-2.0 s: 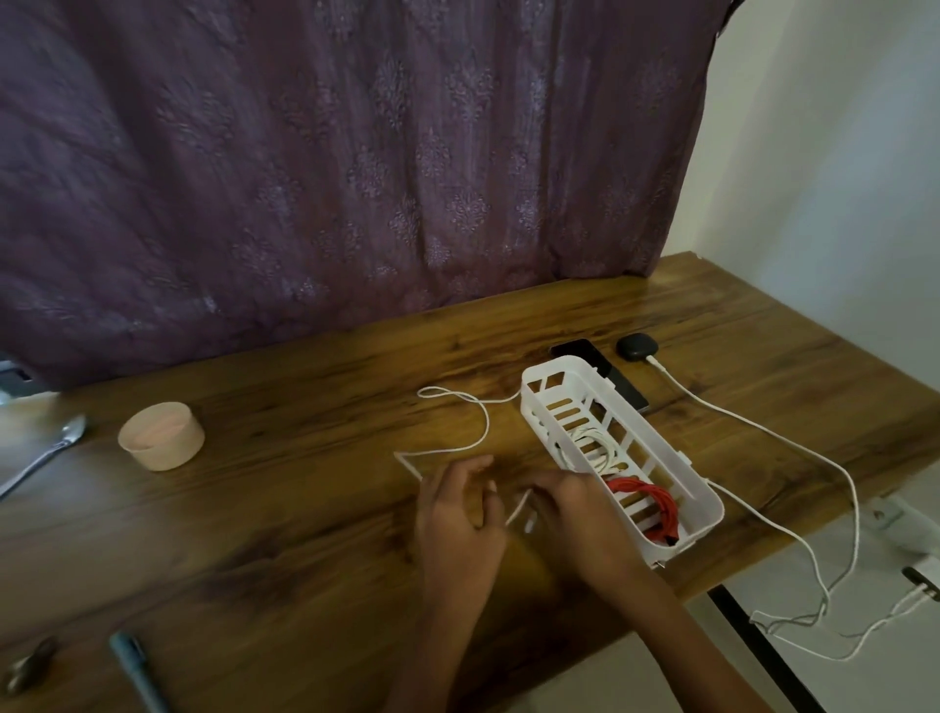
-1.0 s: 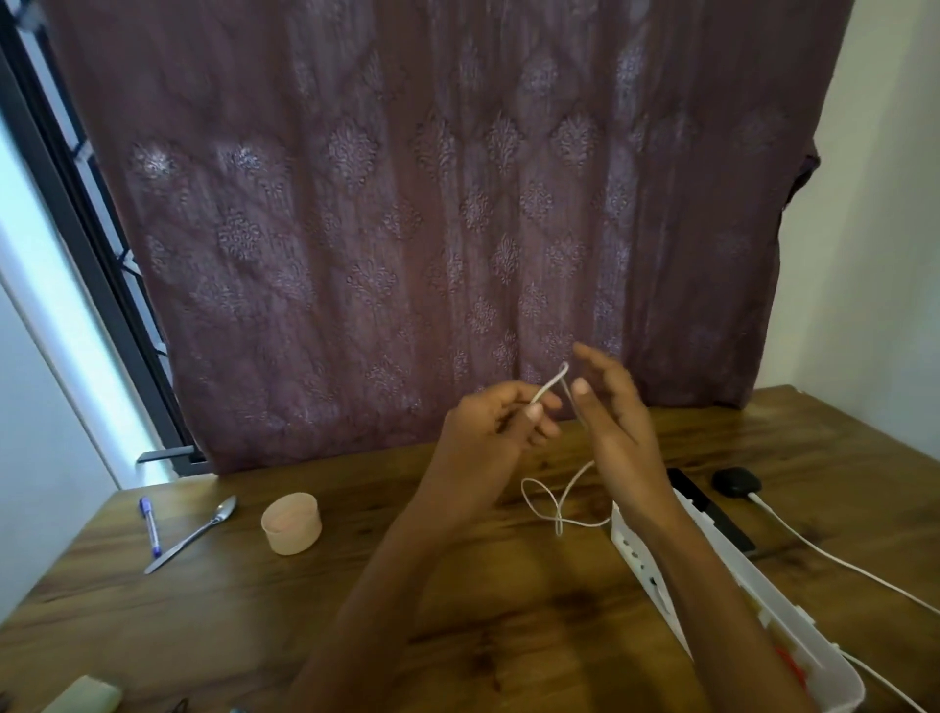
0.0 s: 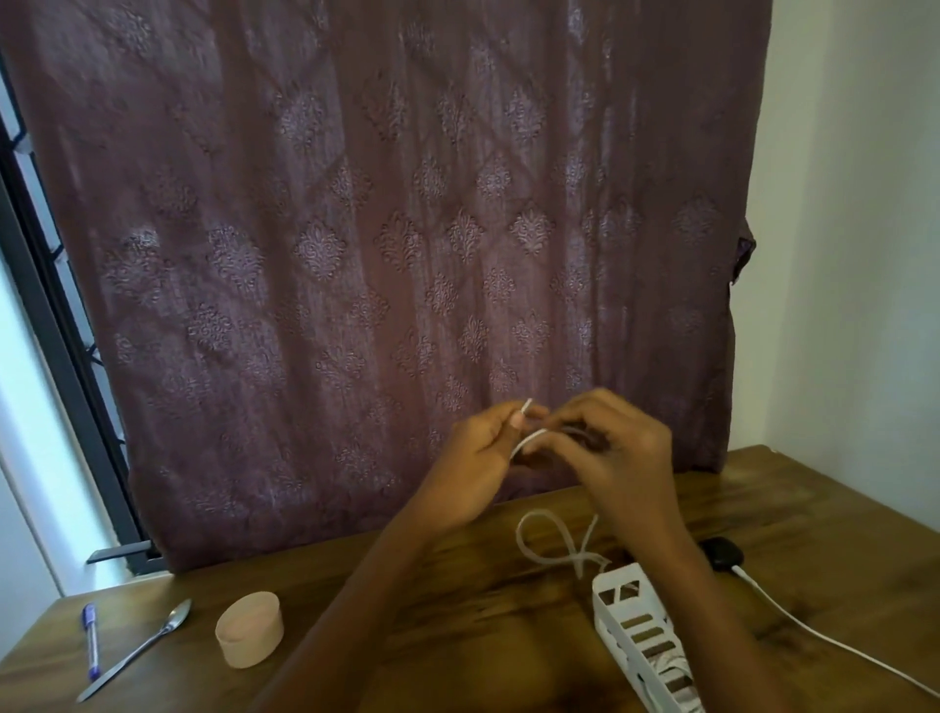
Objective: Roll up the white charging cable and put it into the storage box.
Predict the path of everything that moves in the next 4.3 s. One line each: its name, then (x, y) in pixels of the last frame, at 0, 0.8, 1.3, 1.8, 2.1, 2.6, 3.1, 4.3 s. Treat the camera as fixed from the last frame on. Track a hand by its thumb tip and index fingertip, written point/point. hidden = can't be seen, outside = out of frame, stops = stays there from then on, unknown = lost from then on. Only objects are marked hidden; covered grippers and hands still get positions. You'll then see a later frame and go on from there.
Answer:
white charging cable: (543, 478) (495, 433) (525, 448) (530, 439) (497, 426) (484, 432) (487, 444) (491, 458)
left hand: (521, 407)/(552, 415) (451, 336)/(468, 334) (487, 408)/(511, 425) (497, 392)/(517, 409) (467, 373)/(490, 378) (476, 395)/(492, 412) (485, 428)/(486, 450) (474, 430)/(504, 451)
right hand: (534, 426)/(543, 423) (494, 452)/(489, 455) (499, 441)/(514, 439) (537, 392)/(515, 373) (500, 456)/(471, 441) (494, 476)/(478, 486) (575, 400)/(555, 408) (514, 431)/(505, 430)

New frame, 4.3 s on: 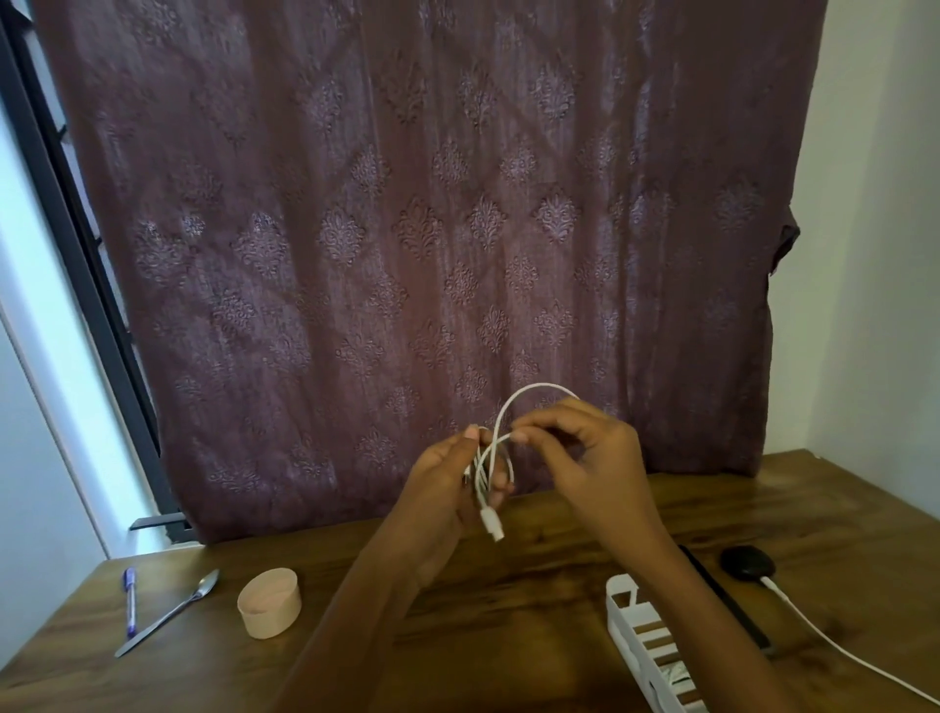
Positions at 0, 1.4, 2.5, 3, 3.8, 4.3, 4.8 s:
white charging cable: (496, 453) (489, 453) (506, 477) (507, 483) (510, 479) (509, 476) (507, 469)
left hand: (480, 423)/(510, 447) (465, 426)/(500, 439) (475, 434)/(491, 463) (470, 448)/(503, 480) (476, 442)/(500, 469) (482, 442)/(517, 448) (474, 435)/(505, 438)
right hand: (521, 426)/(511, 425) (525, 492)/(531, 447) (518, 456)/(507, 454) (518, 470)/(521, 455) (530, 454)/(530, 441) (511, 472)/(531, 454) (534, 452)/(532, 486)

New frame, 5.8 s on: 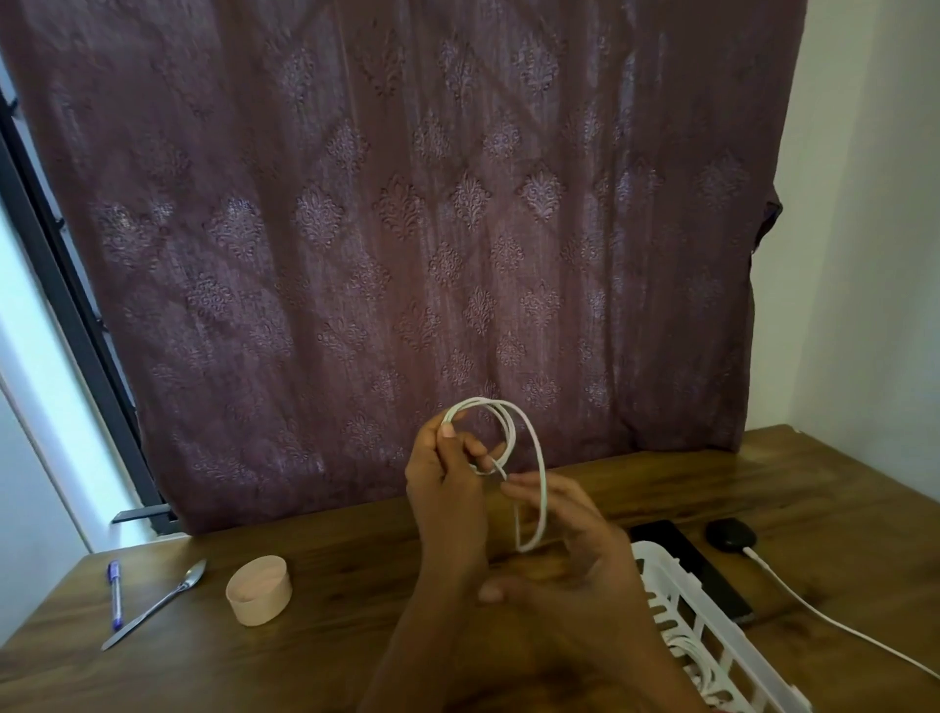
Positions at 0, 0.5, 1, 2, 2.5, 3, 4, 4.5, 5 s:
white charging cable: (488, 438) (497, 450) (487, 477) (588, 550) (595, 554) (578, 526) (555, 510) (556, 526) (540, 495)
left hand: (443, 421)/(476, 420) (456, 430)/(488, 433) (438, 459)/(469, 454) (553, 531)/(582, 526) (576, 512)/(598, 497) (553, 496)/(562, 474) (517, 490)/(520, 467) (518, 500)/(529, 476) (494, 481)/(497, 460)
right hand: (474, 599)/(493, 485) (517, 520)/(486, 481) (658, 452)/(639, 441) (614, 529)/(605, 510) (630, 523)/(622, 513) (595, 518)/(586, 506) (580, 512)/(564, 541) (630, 530)/(628, 527) (587, 554)/(585, 517)

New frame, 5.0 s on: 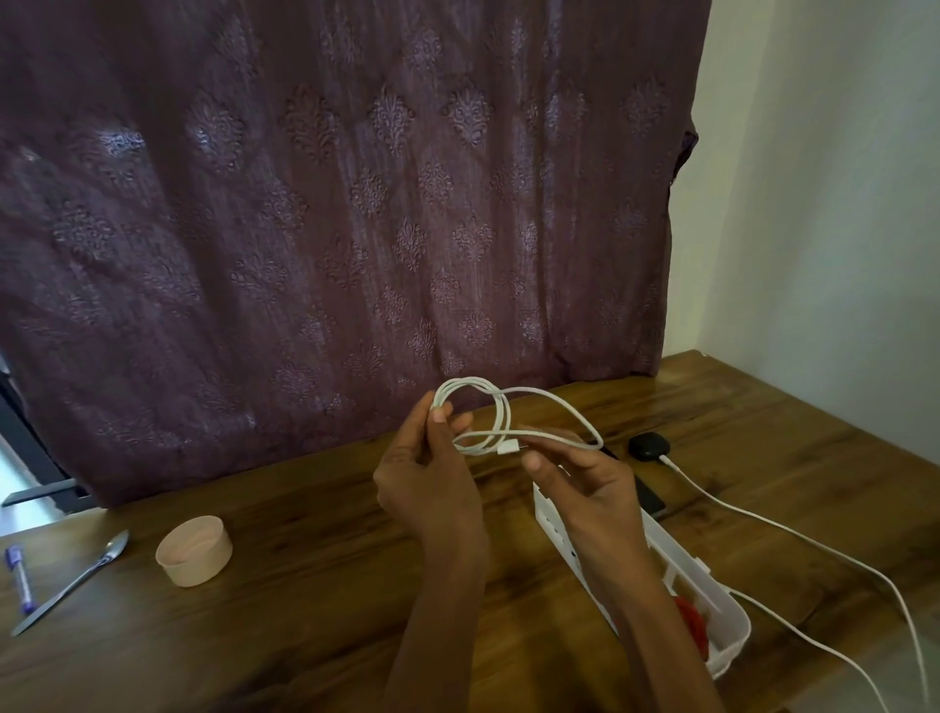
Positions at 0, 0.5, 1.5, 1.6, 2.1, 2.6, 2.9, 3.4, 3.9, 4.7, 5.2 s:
white charging cable: (479, 416) (502, 439) (509, 456) (517, 470) (509, 473) (527, 485) (517, 482) (515, 472) (509, 478) (481, 448) (488, 449)
left hand: (433, 408)/(435, 388) (464, 418)/(464, 396) (498, 446)/(489, 411) (509, 440)/(509, 405) (480, 436)/(492, 426) (508, 450)/(524, 423) (500, 452)/(510, 433) (498, 441)/(505, 422) (481, 449)/(496, 435) (450, 426)/(460, 420) (459, 422)/(466, 416)
right hand: (525, 464)/(522, 431) (636, 407)/(622, 410) (545, 450)/(534, 441) (547, 459)/(536, 448) (530, 478)/(538, 442) (532, 470)/(530, 453) (532, 463)/(537, 422) (514, 457)/(530, 406) (522, 455)/(532, 441) (510, 444)/(496, 470) (531, 429)/(531, 461)

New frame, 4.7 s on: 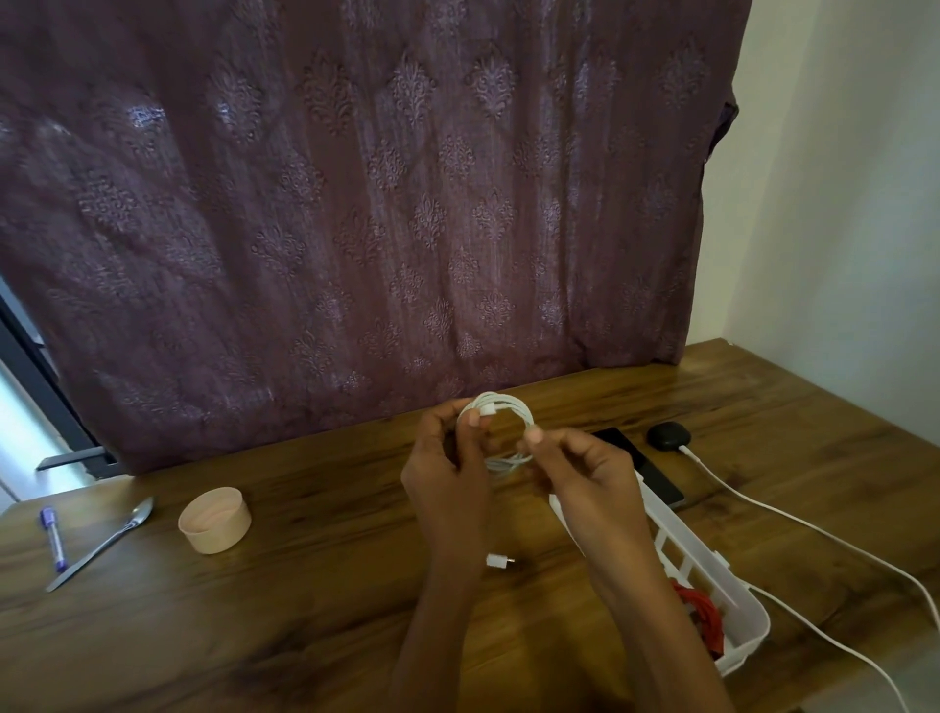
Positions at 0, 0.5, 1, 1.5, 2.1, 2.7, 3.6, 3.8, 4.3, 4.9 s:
white charging cable: (498, 431) (505, 432) (473, 409) (472, 415) (517, 455) (517, 450) (511, 432) (503, 423) (520, 447) (525, 465)
left hand: (467, 408)/(478, 401) (476, 404)/(483, 398) (440, 394)/(442, 390) (438, 413)/(443, 403) (523, 428)/(529, 388) (511, 422)/(520, 402) (485, 407)/(481, 386) (479, 401)/(473, 381) (495, 429)/(499, 408) (515, 422)/(527, 407)
right hand: (528, 428)/(513, 455) (550, 413)/(549, 446) (518, 449)/(508, 421) (572, 422)/(572, 377) (546, 434)/(532, 421) (541, 424)/(522, 428) (558, 416)/(546, 433) (538, 420)/(520, 443) (575, 414)/(563, 430) (562, 423)/(564, 421)

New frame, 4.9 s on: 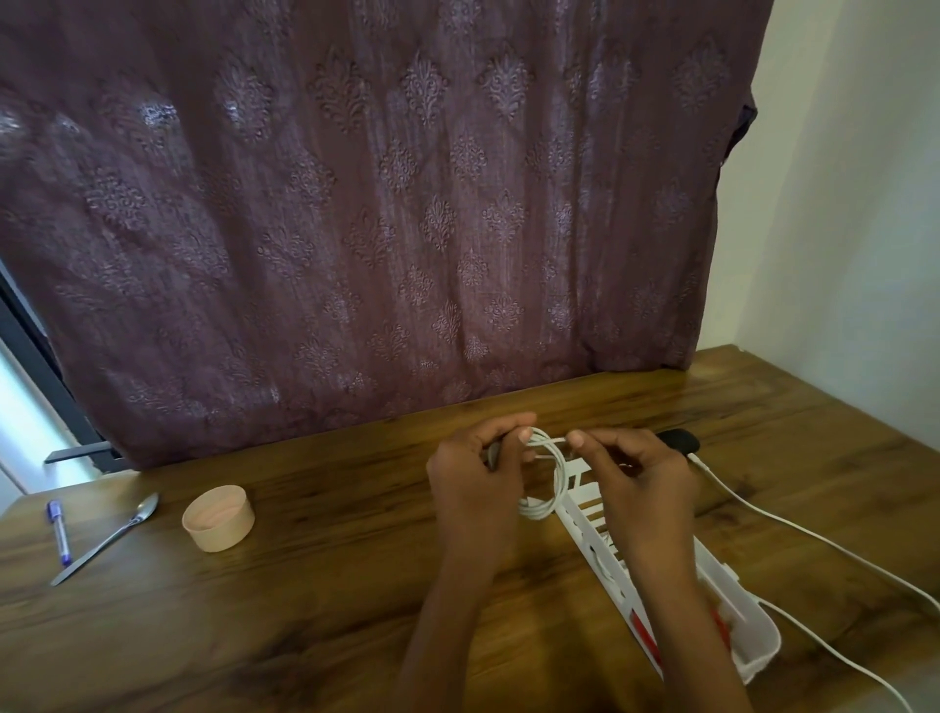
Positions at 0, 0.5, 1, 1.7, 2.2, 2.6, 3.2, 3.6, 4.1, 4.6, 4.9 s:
white charging cable: (532, 472) (527, 463) (517, 438) (522, 382) (549, 361) (548, 363) (546, 381) (600, 442) (597, 498) stops
left hand: (522, 428)/(536, 413) (508, 433)/(531, 410) (491, 418)/(507, 401) (507, 386)/(514, 323) (518, 332)/(542, 320) (518, 334)/(534, 313) (521, 352)/(529, 335) (566, 418)/(574, 417) (617, 541)/(585, 489) (616, 546)/(585, 495) (627, 558)/(586, 510)
right hand: (571, 430)/(573, 429) (545, 446)/(554, 432) (559, 418)/(555, 420) (559, 364)/(547, 368) (597, 317)/(590, 306) (579, 348)/(561, 343) (573, 373)/(569, 364) (622, 447)/(624, 444) (619, 494)/(614, 498) (610, 490)/(602, 489) (656, 507)/(653, 490)

